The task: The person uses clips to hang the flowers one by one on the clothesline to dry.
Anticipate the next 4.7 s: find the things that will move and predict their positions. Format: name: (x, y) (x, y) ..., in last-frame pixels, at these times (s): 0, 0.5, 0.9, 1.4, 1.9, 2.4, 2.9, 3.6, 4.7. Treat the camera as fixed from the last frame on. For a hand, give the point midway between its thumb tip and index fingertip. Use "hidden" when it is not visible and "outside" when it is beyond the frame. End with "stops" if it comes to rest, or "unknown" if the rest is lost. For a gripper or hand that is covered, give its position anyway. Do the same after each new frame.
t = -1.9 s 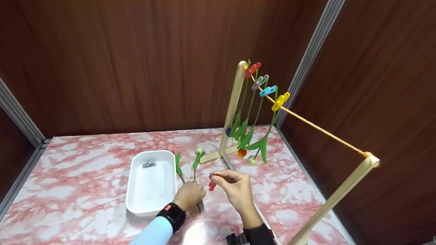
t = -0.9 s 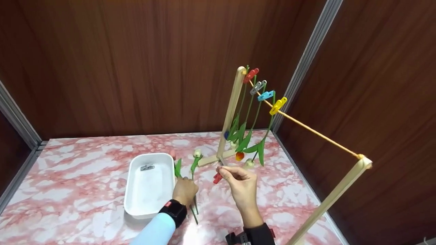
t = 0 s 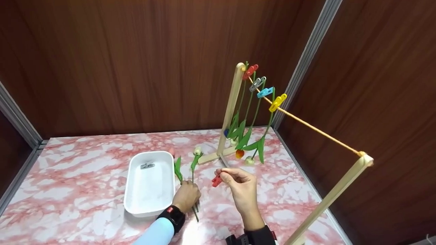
red clothespin: (217, 180) (221, 178) (226, 170) (240, 155) (292, 102) (306, 99) (297, 102) (290, 111) (287, 117)
pink tulip: (181, 180) (189, 162) (189, 150) (203, 156) (248, 147) (279, 144) stops
left hand: (196, 188) (198, 161) (196, 141) (214, 138) (259, 133) (286, 133) stops
right hand: (224, 170) (229, 168) (236, 161) (252, 146) (308, 88) (320, 82) (309, 84) (299, 96) (296, 104)

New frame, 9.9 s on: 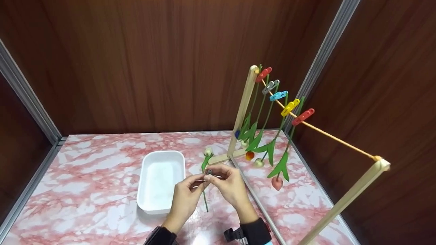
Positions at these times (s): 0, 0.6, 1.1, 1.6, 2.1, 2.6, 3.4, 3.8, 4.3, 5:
gray clothespin: (208, 173) (226, 170) (229, 174) (229, 176) (228, 177) (241, 166) (274, 140) (309, 122) (334, 110) (328, 120)
white tulip: (204, 184) (204, 184) (204, 179) (203, 189) (201, 188) (213, 178) (243, 143) (276, 141) (312, 149) (318, 151)
left hand: (213, 176) (210, 188) (212, 194) (217, 200) (216, 196) (217, 178) (249, 138) (278, 141) (310, 147) (319, 153)
right hand: (210, 169) (228, 160) (231, 164) (231, 166) (232, 167) (246, 157) (286, 131) (323, 112) (349, 93) (339, 100)

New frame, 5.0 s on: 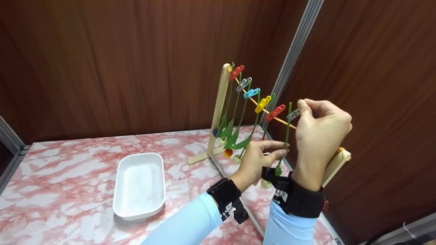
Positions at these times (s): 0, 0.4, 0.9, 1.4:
gray clothespin: (294, 115) (291, 123) (289, 127) (289, 128)
right hand: (305, 96) (301, 104) (297, 108) (297, 110)

